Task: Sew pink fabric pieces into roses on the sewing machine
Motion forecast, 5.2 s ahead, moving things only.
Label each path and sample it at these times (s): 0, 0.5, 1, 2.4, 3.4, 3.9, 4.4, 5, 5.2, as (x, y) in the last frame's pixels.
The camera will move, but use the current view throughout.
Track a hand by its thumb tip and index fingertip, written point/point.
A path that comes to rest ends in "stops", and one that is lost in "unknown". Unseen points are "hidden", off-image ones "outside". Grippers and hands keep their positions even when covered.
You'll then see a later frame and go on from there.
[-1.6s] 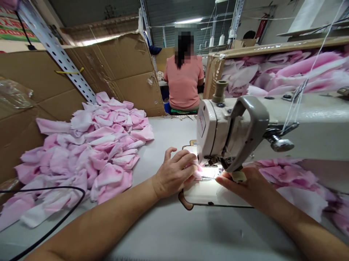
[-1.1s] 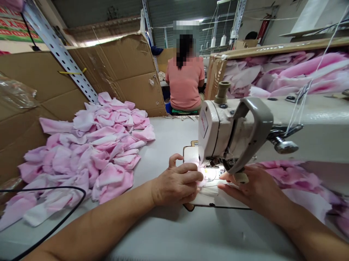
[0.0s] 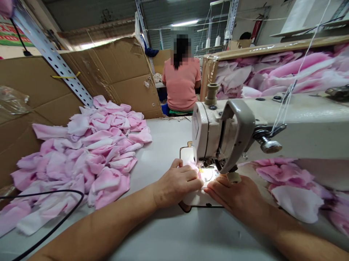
pink and white fabric rose: (194, 169) (197, 177) (195, 173) (200, 168) (189, 180) stops
small folded pink fabric petal: hidden hidden hidden hidden (240, 242) (221, 230) (225, 232) (215, 236) (209, 228)
metal tweezers: (205, 189) (205, 189) (205, 188) hidden outside (269, 257) (267, 255) (233, 248) (227, 253)
left hand: (198, 182)/(198, 186) (197, 179)/(199, 180) (196, 185)/(197, 181) (195, 178)/(204, 186) (248, 258)/(250, 244) (224, 240)/(225, 231) (222, 242)/(226, 232) (214, 243)/(219, 245) (212, 233)/(212, 236)

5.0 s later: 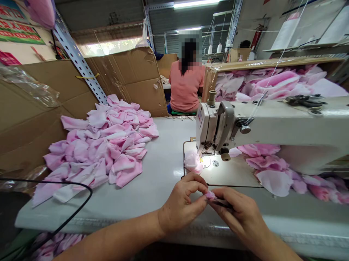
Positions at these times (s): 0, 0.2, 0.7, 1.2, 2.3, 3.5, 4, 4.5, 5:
pink and white fabric rose: (193, 162) (193, 162) (193, 162) (193, 162) (196, 158) (197, 160) (198, 157) (199, 158) (197, 160)
small folded pink fabric petal: (210, 196) (206, 192) (201, 186) (199, 183) (203, 167) (201, 165) (203, 162) (203, 162) (200, 162)
metal tweezers: (222, 204) (218, 207) (213, 190) (210, 192) (214, 184) (213, 189) (214, 183) stops
left hand: (209, 198)/(213, 199) (208, 192)/(208, 196) (201, 185)/(202, 189) (199, 184)/(199, 188) (199, 164)/(196, 166) (199, 169)/(201, 167) (201, 165)/(202, 171) (199, 166)/(202, 172) (198, 163)/(194, 166)
right hand: (214, 204)/(209, 199) (217, 206)/(209, 203) (220, 201)/(212, 192) (216, 203)/(210, 200) (207, 178)/(211, 188) (204, 171)/(204, 182) (203, 168)/(205, 176) stops

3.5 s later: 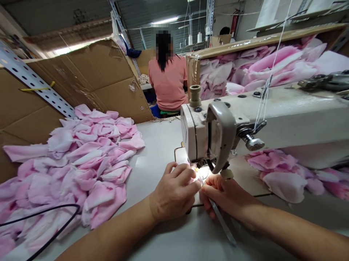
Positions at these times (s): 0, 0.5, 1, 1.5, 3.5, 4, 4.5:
pink and white fabric rose: (193, 176) (194, 172) (194, 173) (193, 175) (185, 168) (184, 167) (189, 166)
metal tweezers: (218, 215) (218, 207) (219, 210) (216, 209) hidden (211, 179) (215, 179)
left hand: (197, 189)/(199, 186) (198, 184)/(201, 190) (197, 186)/(201, 192) (195, 180)/(191, 184) (195, 186)/(200, 185) (194, 182)/(197, 188) (194, 180)/(195, 189)
right hand: (203, 189)/(205, 206) (201, 186)/(206, 200) stops

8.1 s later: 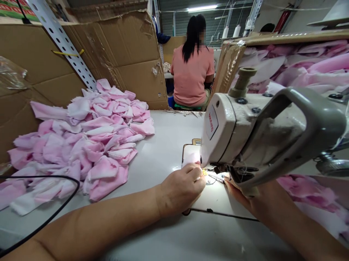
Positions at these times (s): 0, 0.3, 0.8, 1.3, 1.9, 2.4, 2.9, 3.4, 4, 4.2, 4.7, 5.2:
pink and white fabric rose: (194, 161) (194, 161) (194, 159) (198, 165) (196, 168) (200, 173) (201, 170) (201, 169) (195, 162) (195, 161) (195, 160) (199, 171)
metal tweezers: (221, 181) (221, 180) (220, 178) (224, 181) (218, 183) (216, 186) (220, 185) (216, 189) (214, 191) (215, 190) (217, 183) (217, 183)
left hand: (199, 184)/(203, 182) (197, 182)/(202, 184) (195, 180)/(197, 188) (190, 180)/(198, 183) (198, 176)/(199, 176) (197, 186)/(199, 184) (205, 179)/(198, 181) (203, 186)/(201, 187) (204, 184)/(204, 188) (205, 183)/(202, 187) (201, 178)/(202, 183) (201, 176)/(199, 178)
right hand: (231, 184)/(231, 190) (231, 183)/(233, 189) (230, 180)/(231, 186) (235, 183)/(234, 187) (227, 182)/(222, 179) (226, 188)/(221, 190) (231, 187)/(237, 195) (226, 189)/(230, 202) (226, 193)/(232, 206) (225, 191)/(232, 204) (226, 182)/(227, 191) (227, 182)/(224, 186)

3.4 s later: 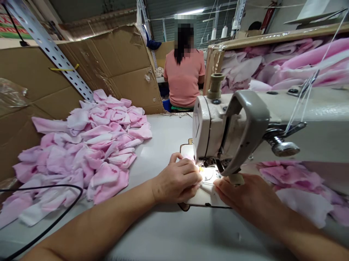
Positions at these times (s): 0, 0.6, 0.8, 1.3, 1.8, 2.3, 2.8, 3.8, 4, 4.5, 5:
pink and white fabric rose: (196, 167) (191, 161) (191, 160) (190, 159) (194, 169) (195, 173) (193, 165) (192, 162) (192, 161) (198, 173) (199, 175)
metal tweezers: (212, 185) (210, 186) (211, 185) (213, 179) (212, 179) (208, 185) (211, 188) (213, 185) (213, 183) (216, 179) (216, 181)
left hand: (199, 183)/(198, 184) (200, 181)/(201, 185) (201, 179)/(199, 184) (197, 176)/(198, 180) (196, 173)/(195, 176) (198, 177)/(197, 177) (197, 179)/(197, 181) (198, 178)/(200, 179) (200, 183)/(203, 178) (191, 180)/(193, 179) (198, 184)/(198, 186)
right hand: (221, 183)/(225, 195) (221, 187)/(228, 199) (220, 185)/(227, 197) (220, 177)/(223, 185) (221, 177)/(220, 181) (217, 187)/(219, 192) (222, 189)/(226, 199) (221, 181)/(227, 193) (222, 179)/(227, 191) (225, 181)/(234, 191) (223, 180)/(231, 190)

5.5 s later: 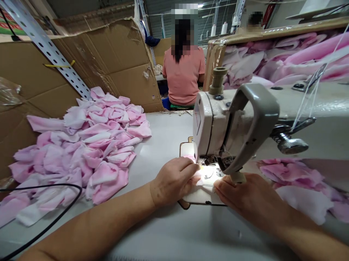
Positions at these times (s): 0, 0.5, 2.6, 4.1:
pink and white fabric rose: (195, 168) (197, 177) (190, 164) (189, 155)
metal tweezers: (210, 186) (211, 185) (217, 178) (218, 170)
left hand: (200, 177)/(196, 176) (197, 176)/(196, 179) (198, 183)/(206, 184) (203, 199)/(196, 180)
right hand: (220, 186)/(227, 197) (221, 185)/(229, 198) (229, 179)/(236, 188) (227, 170)/(226, 174)

